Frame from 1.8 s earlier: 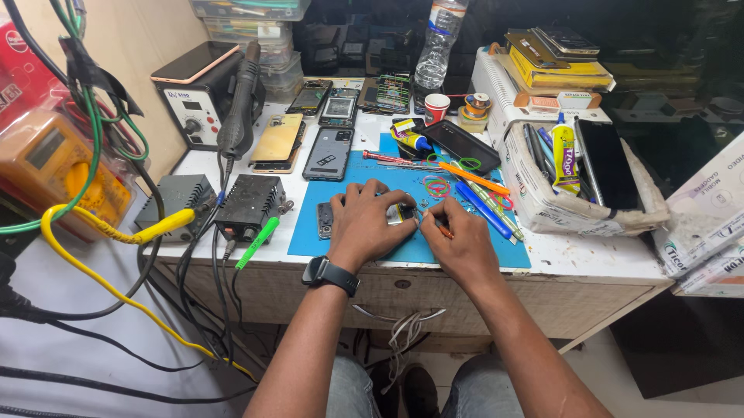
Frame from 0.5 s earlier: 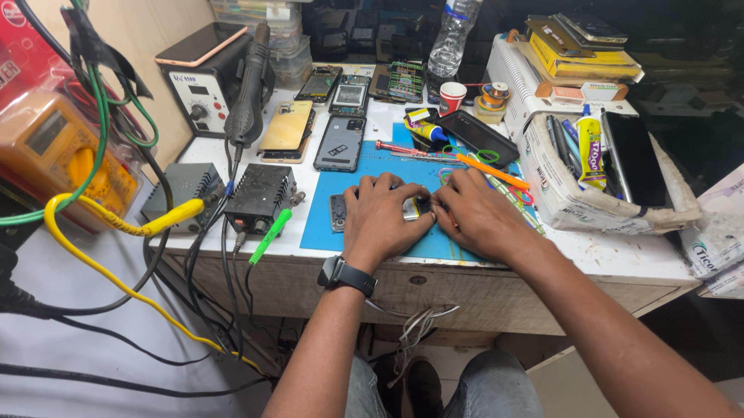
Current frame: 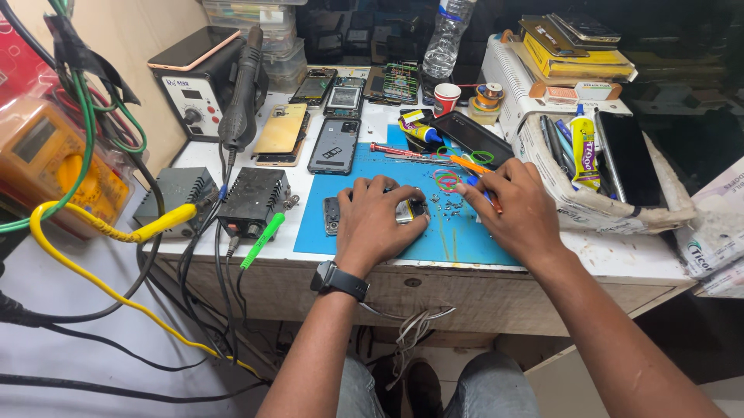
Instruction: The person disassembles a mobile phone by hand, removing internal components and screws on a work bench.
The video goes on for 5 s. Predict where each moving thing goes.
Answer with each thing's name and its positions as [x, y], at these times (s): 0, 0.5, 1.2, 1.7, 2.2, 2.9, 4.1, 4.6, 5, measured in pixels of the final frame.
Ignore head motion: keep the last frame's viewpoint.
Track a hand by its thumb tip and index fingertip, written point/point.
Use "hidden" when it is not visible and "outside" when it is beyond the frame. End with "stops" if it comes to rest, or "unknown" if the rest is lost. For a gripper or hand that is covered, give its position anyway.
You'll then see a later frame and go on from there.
small orange-handled precision screwdriver: [491, 200] [459, 216] [460, 217] [466, 218] [459, 224] stops
right hand: [464, 194]/[481, 194] [450, 213]/[433, 202] [446, 210]/[438, 192] [448, 213]/[450, 208] [443, 219]/[445, 212] [439, 216]/[444, 211] [439, 211]/[444, 208] [439, 212]/[444, 209] [443, 216]/[433, 207]

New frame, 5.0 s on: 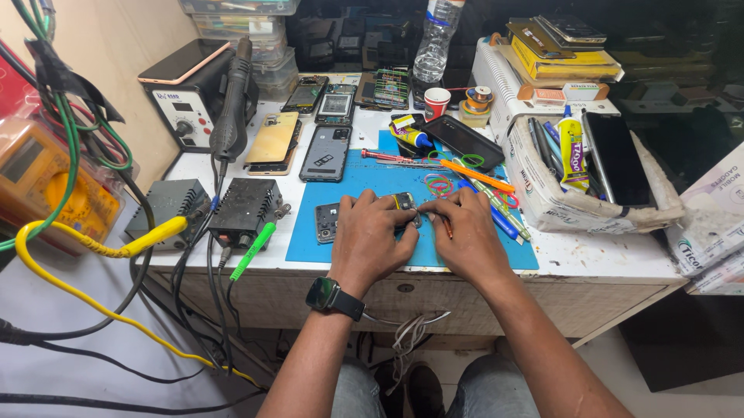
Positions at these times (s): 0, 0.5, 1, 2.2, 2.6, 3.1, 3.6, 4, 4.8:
opened smartphone with exposed battery: [366, 217] [367, 217] [367, 218] [368, 217] [369, 218] [366, 215] [379, 211] [413, 215] [408, 196]
small orange-handled precision screwdriver: [445, 223] [448, 220] [454, 220] [449, 219] [465, 214] [467, 214] [477, 208] [462, 206] [438, 203]
left hand: [414, 226]/[413, 214] [418, 234]/[416, 217] [422, 235]/[420, 216] [427, 237]/[414, 210] [430, 235]/[401, 194] [378, 242]/[342, 186] [384, 244]/[369, 188] [387, 238]/[407, 173] [384, 229]/[371, 212]
right hand: [433, 219]/[423, 210] [432, 215]/[426, 202] [437, 216]/[439, 208] [434, 218]/[434, 206] [445, 205]/[448, 198] [448, 203]/[450, 197] [450, 197]/[454, 194] [428, 207]/[444, 202] [404, 203]/[427, 197]

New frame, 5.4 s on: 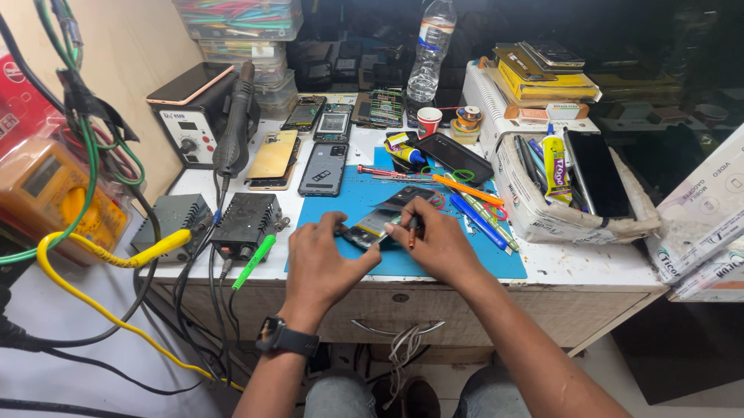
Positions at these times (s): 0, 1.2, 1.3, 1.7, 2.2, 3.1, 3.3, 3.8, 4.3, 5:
small orange-handled precision screwdriver: [413, 232] [416, 248] stops
left hand: [374, 251]/[342, 219] [363, 223]/[355, 221] [365, 224]/[355, 222] [365, 224]/[357, 224] [366, 226]/[356, 224] stops
right hand: [387, 229]/[409, 225] [395, 245]/[399, 245] stops

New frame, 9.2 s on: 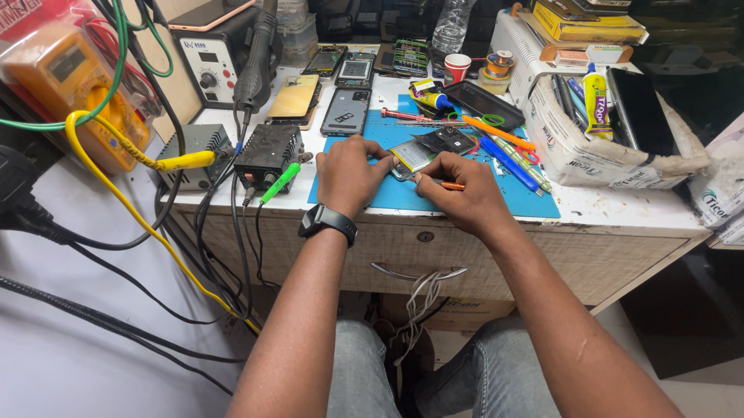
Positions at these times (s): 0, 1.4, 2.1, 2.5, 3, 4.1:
small orange-handled precision screwdriver: [439, 183] [441, 163] [442, 182] [438, 186] stops
right hand: [419, 183]/[426, 185] [422, 170]/[423, 162] [421, 185]/[424, 182] stops

